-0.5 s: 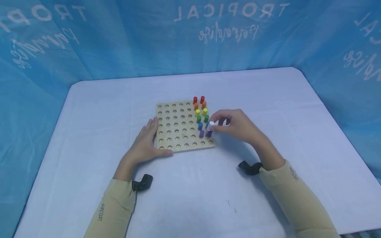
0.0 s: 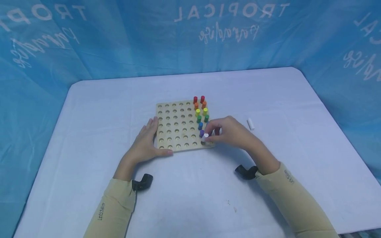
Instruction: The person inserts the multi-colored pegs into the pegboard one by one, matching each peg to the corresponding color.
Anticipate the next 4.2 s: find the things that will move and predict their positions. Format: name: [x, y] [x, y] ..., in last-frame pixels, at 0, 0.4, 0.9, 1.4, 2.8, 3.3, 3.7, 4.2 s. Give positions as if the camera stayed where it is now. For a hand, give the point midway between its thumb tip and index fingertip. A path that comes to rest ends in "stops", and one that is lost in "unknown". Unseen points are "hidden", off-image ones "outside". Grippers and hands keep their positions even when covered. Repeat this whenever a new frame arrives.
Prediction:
white peg: [251, 124] [251, 124] [251, 124] hidden [234, 119] [223, 126] [215, 135] hidden
right hand: [205, 140] [204, 144] [204, 143] [236, 119] [234, 120] [222, 129] [214, 137] unknown

